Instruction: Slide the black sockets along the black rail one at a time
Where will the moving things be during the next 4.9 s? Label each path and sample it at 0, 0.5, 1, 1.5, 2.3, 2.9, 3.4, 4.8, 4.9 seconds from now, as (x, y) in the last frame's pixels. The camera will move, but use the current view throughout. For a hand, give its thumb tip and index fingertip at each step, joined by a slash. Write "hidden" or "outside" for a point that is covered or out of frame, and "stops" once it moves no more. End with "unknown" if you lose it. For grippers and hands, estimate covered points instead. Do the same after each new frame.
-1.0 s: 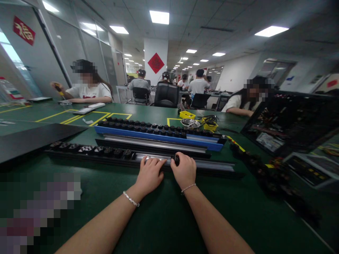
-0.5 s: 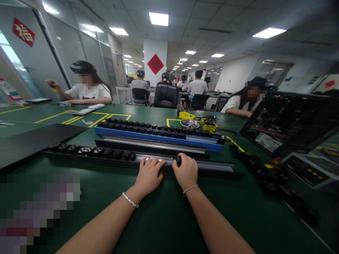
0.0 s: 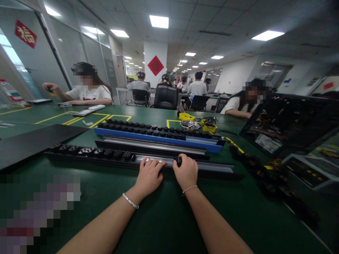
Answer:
black socket: (179, 161) (181, 161) (182, 161) (185, 161) (189, 161) (192, 161) (193, 161) (200, 163) (201, 163)
right hand: (177, 161)/(178, 158) (179, 162)/(180, 157) (181, 162)/(182, 156) (184, 162)/(185, 156) (186, 162)/(188, 156) (189, 163)/(190, 157) (190, 163)/(192, 156) (198, 163)/(199, 158) (198, 164)/(200, 158)

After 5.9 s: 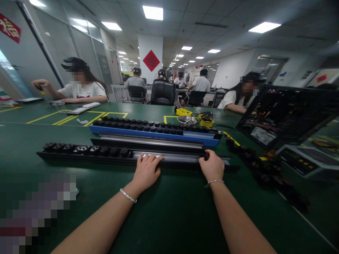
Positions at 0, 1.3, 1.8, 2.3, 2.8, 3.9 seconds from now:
black socket: (207, 156) (216, 157) (221, 157) (223, 157) (225, 157) (231, 158)
right hand: (204, 158)/(205, 152) (212, 158)/(214, 153) (217, 158)/(219, 153) (219, 159)/(221, 153) (221, 158)/(223, 153) (226, 159)/(229, 154)

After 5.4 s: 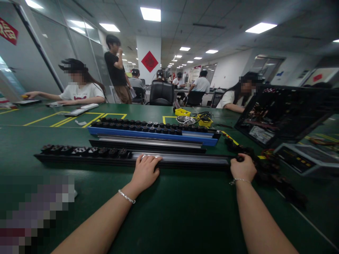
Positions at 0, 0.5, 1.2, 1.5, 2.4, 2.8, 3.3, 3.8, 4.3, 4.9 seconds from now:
black socket: (240, 159) (244, 160) (247, 160) hidden hidden hidden hidden hidden hidden hidden
black socket: (123, 153) (123, 153) (123, 153) (123, 153) hidden hidden (131, 151) (131, 151) (134, 151) (135, 152)
left hand: (157, 168)/(162, 159) (157, 168)/(163, 158) (157, 167)/(162, 159) (155, 159)/(156, 152) (136, 152)/(132, 144) (133, 152)/(132, 144) (131, 153)/(131, 145) (133, 152)/(131, 143) (136, 153)/(134, 143) (138, 153)/(132, 144)
right hand: (234, 159)/(237, 155) (238, 161)/(240, 156) (246, 159)/(243, 155) (222, 153)/(220, 146) (196, 154)/(193, 152) stops

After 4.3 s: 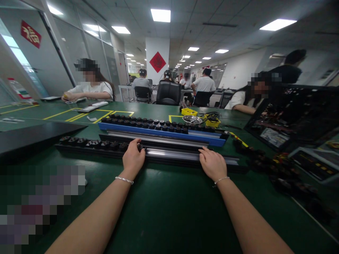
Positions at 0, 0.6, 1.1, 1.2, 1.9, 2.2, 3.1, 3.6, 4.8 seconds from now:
black socket: (140, 147) (141, 148) (143, 148) (143, 148) (144, 148) (145, 148) (147, 149) (148, 149) (150, 150)
left hand: (142, 149)/(140, 139) (144, 149)/(138, 140) (146, 149)/(141, 140) (146, 149)/(142, 140) (149, 150)/(143, 142) (149, 150)/(144, 143) (151, 150)/(146, 144) (151, 150)/(147, 145) (153, 150)/(148, 146)

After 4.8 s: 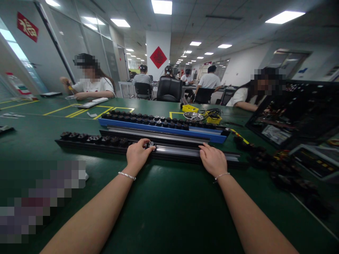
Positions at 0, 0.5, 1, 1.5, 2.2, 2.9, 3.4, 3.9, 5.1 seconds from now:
black socket: (150, 145) (151, 145) (151, 146) (152, 146) (155, 146) (158, 146) (159, 147) (160, 147) (163, 147)
left hand: (154, 146)/(149, 142) (152, 144)/(149, 141) (146, 140)/(145, 144) (145, 140)/(145, 145) (146, 140)/(148, 146) (150, 142)/(152, 147) (152, 143)/(154, 148) (154, 144)/(155, 149) (152, 148)/(158, 148)

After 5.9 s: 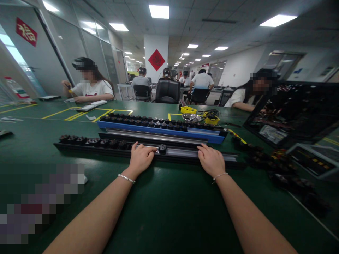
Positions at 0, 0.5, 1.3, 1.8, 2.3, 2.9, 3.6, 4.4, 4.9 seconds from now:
black socket: (163, 149) (163, 149) (164, 149) (165, 149) (166, 150) (167, 149) (169, 150) stops
left hand: (152, 151)/(158, 151) (156, 151)/(159, 151) (158, 152)/(160, 152) (160, 156)/(159, 151) stops
right hand: (200, 151)/(197, 148) (200, 151)/(197, 148) (200, 151)/(197, 148) (196, 151)/(193, 148) (176, 165)/(171, 154) (177, 165)/(171, 154) (177, 165)/(172, 154) (180, 164)/(173, 155) (180, 163)/(174, 154)

